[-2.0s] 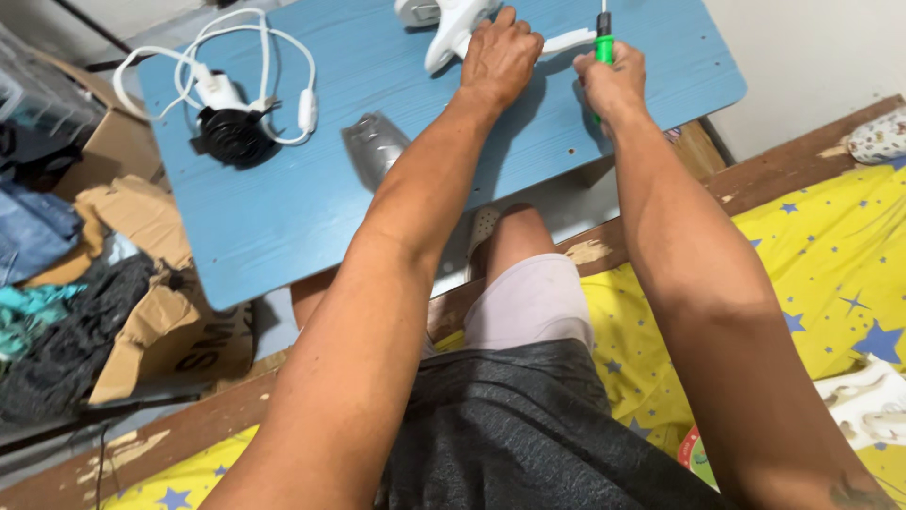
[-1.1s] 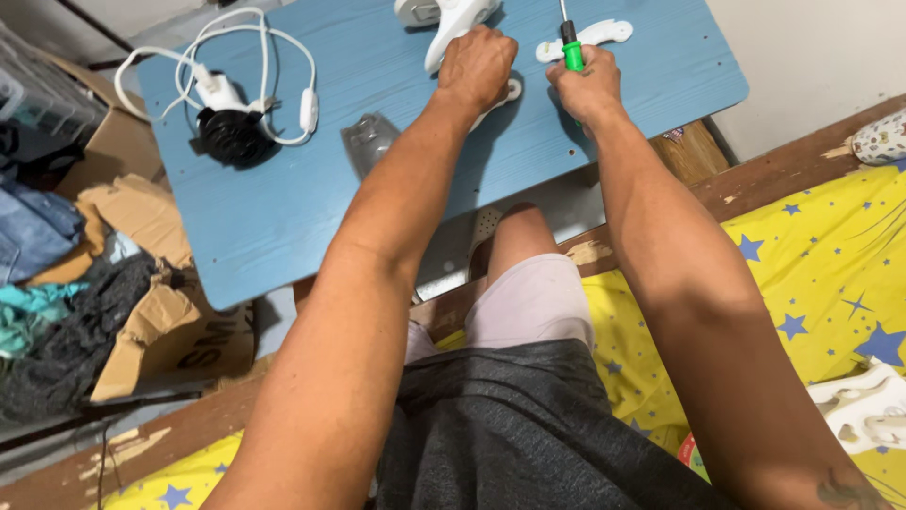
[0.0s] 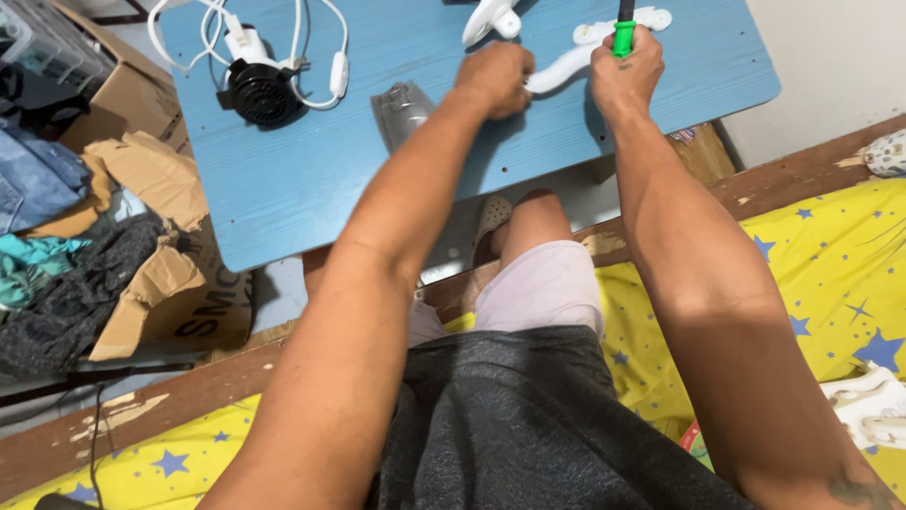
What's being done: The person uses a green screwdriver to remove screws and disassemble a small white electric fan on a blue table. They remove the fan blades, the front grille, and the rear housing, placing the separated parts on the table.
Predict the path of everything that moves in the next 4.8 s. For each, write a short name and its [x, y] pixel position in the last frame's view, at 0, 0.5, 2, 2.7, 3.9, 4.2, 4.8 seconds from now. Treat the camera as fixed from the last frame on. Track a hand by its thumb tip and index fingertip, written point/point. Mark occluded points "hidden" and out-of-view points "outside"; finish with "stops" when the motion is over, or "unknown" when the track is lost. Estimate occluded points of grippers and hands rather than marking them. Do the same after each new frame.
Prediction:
green-handled screwdriver: [624, 35] [600, 42] [483, 85] [490, 70] [542, 15] [527, 19] [547, 31]
white fan clamp base: [490, 14] [490, 14] [490, 14] outside outside outside [453, 7]
curved white plastic arm piece: [561, 68] [619, 57] [604, 52] stops
left hand: [523, 97]/[527, 76] [554, 80]/[556, 60] [479, 48]/[456, 22] [461, 22]/[468, 15] [484, 14]/[469, 14] [494, 29]/[491, 23] outside/[467, 25]
right hand: [605, 48]/[612, 44] [588, 58]/[598, 57] [478, 100]/[494, 75] [495, 88]/[505, 75] [504, 24]/[524, 23] [488, 37]/[506, 36] [535, 49]/[548, 48]

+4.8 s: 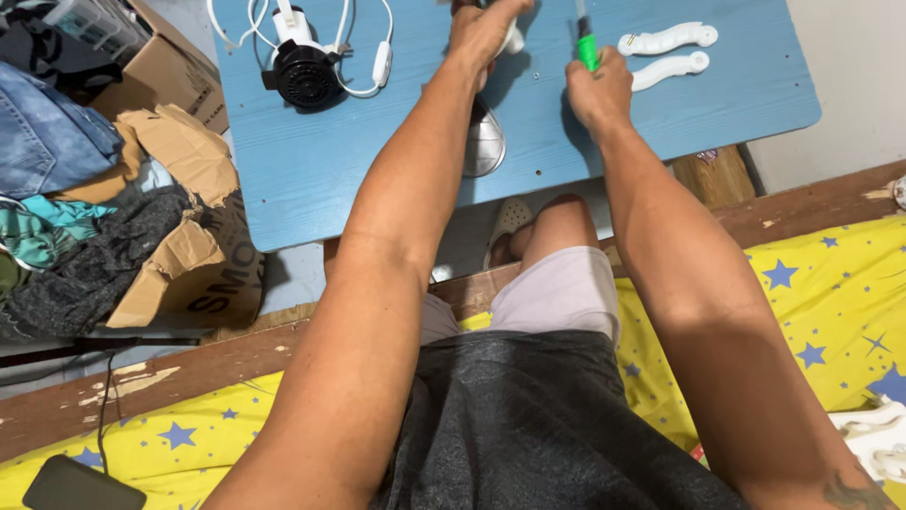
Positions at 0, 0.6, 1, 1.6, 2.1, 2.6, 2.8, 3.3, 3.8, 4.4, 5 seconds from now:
green-handled screwdriver: [587, 48] [582, 43] [592, 58] [596, 33] [623, 13] [635, 8] [629, 9] [627, 11] [600, 6] [587, 5] [593, 0]
white fan clamp base: [504, 20] [500, 26] [502, 21] [503, 14] [515, 14] [522, 15] [523, 14] [504, 7] [497, 4] [514, 13] [518, 14]
curved white plastic arm piece: [662, 69] [662, 69] [662, 69] [628, 65] [593, 29] [589, 54] [579, 56] [593, 59] [560, 7] [544, 55] [544, 50]
left hand: [523, 2]/[510, 37] [508, 3]/[507, 17] outside/[511, 13] outside outside/[526, 11] outside/[533, 5] outside/[533, 6] outside/[515, 0] outside/[511, 5] outside/[526, 11] outside/[529, 8]
right hand: [574, 65]/[587, 65] [564, 69]/[583, 61] [598, 102]/[613, 71] [591, 64]/[601, 48] [588, 38]/[603, 29] [590, 16]/[613, 8] [587, 16]/[609, 8] [585, 27]/[606, 20] [551, 15]/[574, 5] [550, 1]/[560, 2] outside/[565, 2]

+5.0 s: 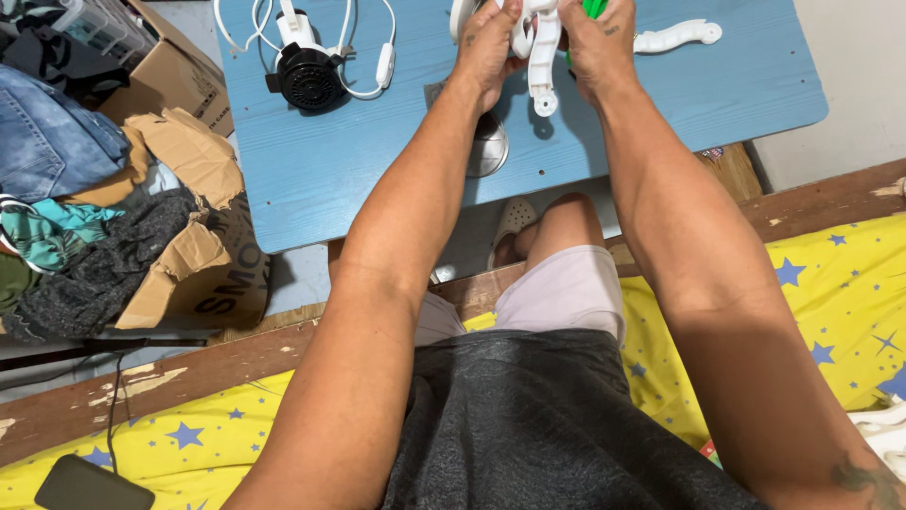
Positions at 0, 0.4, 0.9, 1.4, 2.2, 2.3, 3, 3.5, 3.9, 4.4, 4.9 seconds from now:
green-handled screwdriver: [592, 9] [588, 11] [594, 29] [571, 41] [589, 59] [579, 62] [581, 85] stops
white fan clamp base: [520, 18] [521, 23] [502, 16] [495, 13] stops
curved white plastic arm piece: [674, 37] [674, 37] [674, 37] [674, 37] [674, 37] [674, 37] [666, 58] [640, 46] [637, 40] [624, 60] [625, 59]
curved white plastic arm piece: [542, 58] [544, 58] [557, 97] [544, 101] stops
left hand: outside/[531, 13] [523, 0]/[535, 9] [526, 24]/[530, 37] [516, 17]/[508, 31] [511, 53]/[483, 30] [512, 53]/[484, 22] [576, 91]/[586, 70] [604, 72]/[592, 44] [601, 47]/[586, 14] [579, 69]/[565, 50] [573, 62]/[566, 48]
right hand: outside/[565, 8] outside [567, 62]/[581, 49] [553, 64]/[579, 55] [592, 83]/[607, 60] [584, 86]/[595, 63] [646, 91]/[635, 55] [636, 67]/[628, 52] [625, 50]/[626, 35] [608, 79]/[610, 55] [609, 67]/[613, 42]

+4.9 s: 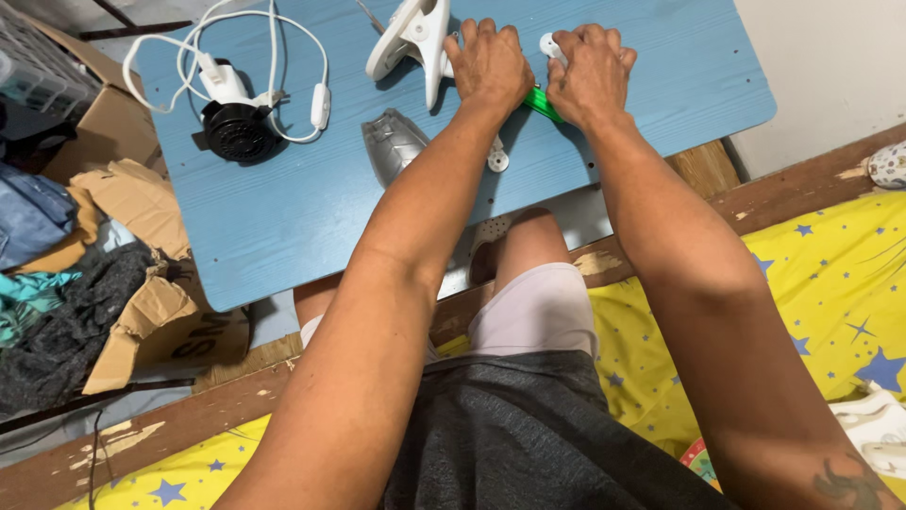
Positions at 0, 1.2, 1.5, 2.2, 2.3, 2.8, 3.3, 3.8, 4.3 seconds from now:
black and white fan motor with cord: [236, 125] [221, 108] [236, 101] [243, 85] [248, 81] [244, 67] [221, 68] [259, 71] [307, 83]
left hand: [517, 64]/[509, 49] [302, 98]/[210, 72] [312, 102]/[234, 88] [321, 107]/[242, 29] [326, 108]/[242, 27] [298, 66]/[262, 39] [283, 57]/[240, 36] [293, 38]/[294, 45] [318, 47]/[302, 45]
right hand: [554, 66]/[556, 40] [343, 92]/[337, 70] [326, 104]/[312, 81] [299, 3]/[301, 12] [300, 2]/[304, 10] outside/[315, 25] [303, 17]/[309, 29] [333, 33]/[333, 42] [391, 146]/[437, 94]

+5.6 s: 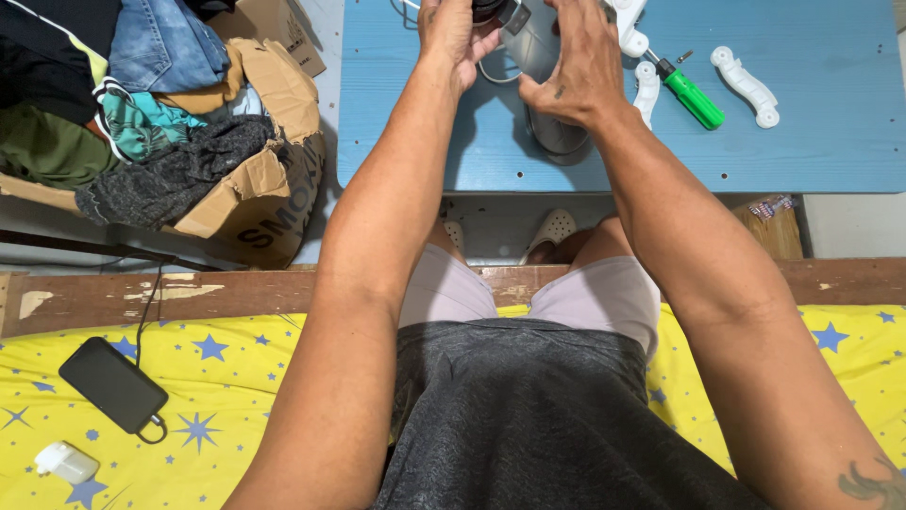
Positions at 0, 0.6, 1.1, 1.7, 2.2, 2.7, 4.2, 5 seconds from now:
black and white fan motor with cord: [488, 9] [489, 8] outside outside outside outside outside [495, 14]
translucent grey fan blade: [544, 60] [545, 58] [542, 57] [539, 36] [537, 33] [511, 92] [408, 25] [490, 119]
left hand: outside outside outside outside outside outside outside outside/[490, 6]
right hand: [529, 77]/[549, 1] [530, 76]/[551, 6] [542, 30]/[545, 16] [541, 26]/[545, 19] [541, 15]/[547, 17] [527, 5]/outside outside outside/[508, 3]

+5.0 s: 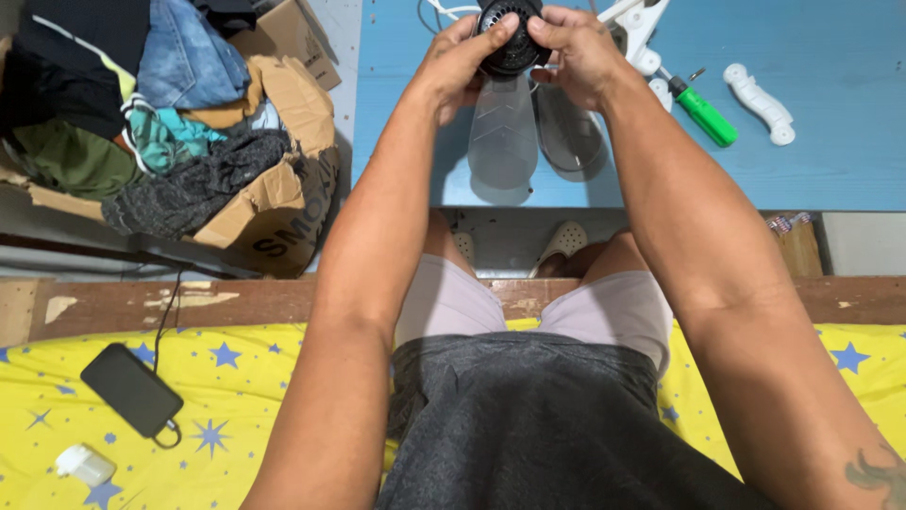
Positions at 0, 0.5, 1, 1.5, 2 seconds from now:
translucent grey fan blade: [569, 127] [570, 123] [569, 114] [581, 99] [583, 102]
right hand: [531, 19]/[522, 26] [544, 118]/[596, 86] [545, 119]/[585, 81] [556, 110]/[583, 68] [566, 58]/[575, 53]

